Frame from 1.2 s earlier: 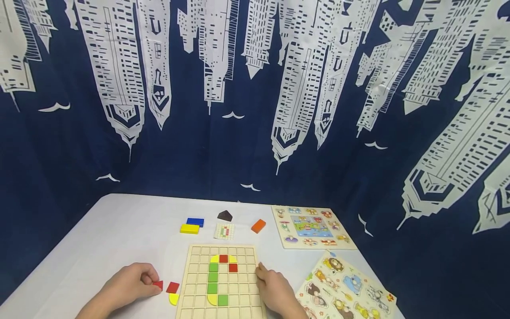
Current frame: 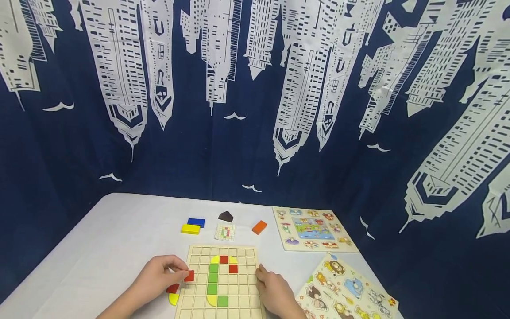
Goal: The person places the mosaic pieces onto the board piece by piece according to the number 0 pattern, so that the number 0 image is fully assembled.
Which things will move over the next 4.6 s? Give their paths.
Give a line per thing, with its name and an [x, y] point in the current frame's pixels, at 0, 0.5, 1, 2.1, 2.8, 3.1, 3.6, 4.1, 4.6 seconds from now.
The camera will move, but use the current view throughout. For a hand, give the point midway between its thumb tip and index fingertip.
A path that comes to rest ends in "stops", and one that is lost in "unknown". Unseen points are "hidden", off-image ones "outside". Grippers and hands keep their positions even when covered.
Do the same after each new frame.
red square tile: [189, 276] [225, 272] [234, 278] stops
red square tile: [173, 289] [173, 289] [173, 289] [173, 289] [174, 287] [173, 287] [185, 277] [222, 280] [235, 289]
left hand: [195, 272] [230, 268] [239, 275] [177, 275] [180, 286] [179, 284] [189, 274] [227, 278] [240, 286]

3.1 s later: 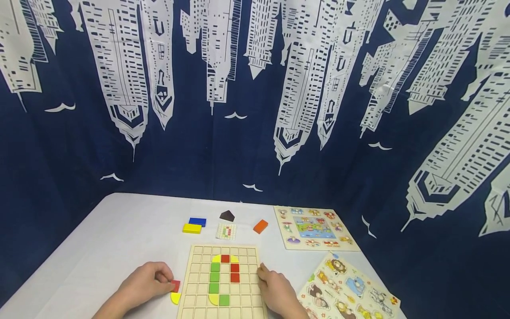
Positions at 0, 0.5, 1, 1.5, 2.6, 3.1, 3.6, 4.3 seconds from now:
red square tile: [175, 286] [186, 276] [223, 279] [236, 288] stops
yellow quarter-circle tile: [175, 298] [175, 298] [175, 298] [175, 298] [175, 298] [173, 294] [173, 293] [230, 302]
left hand: [180, 283] [191, 273] [229, 278] [242, 286] [182, 295] [182, 293] [182, 292] [237, 307]

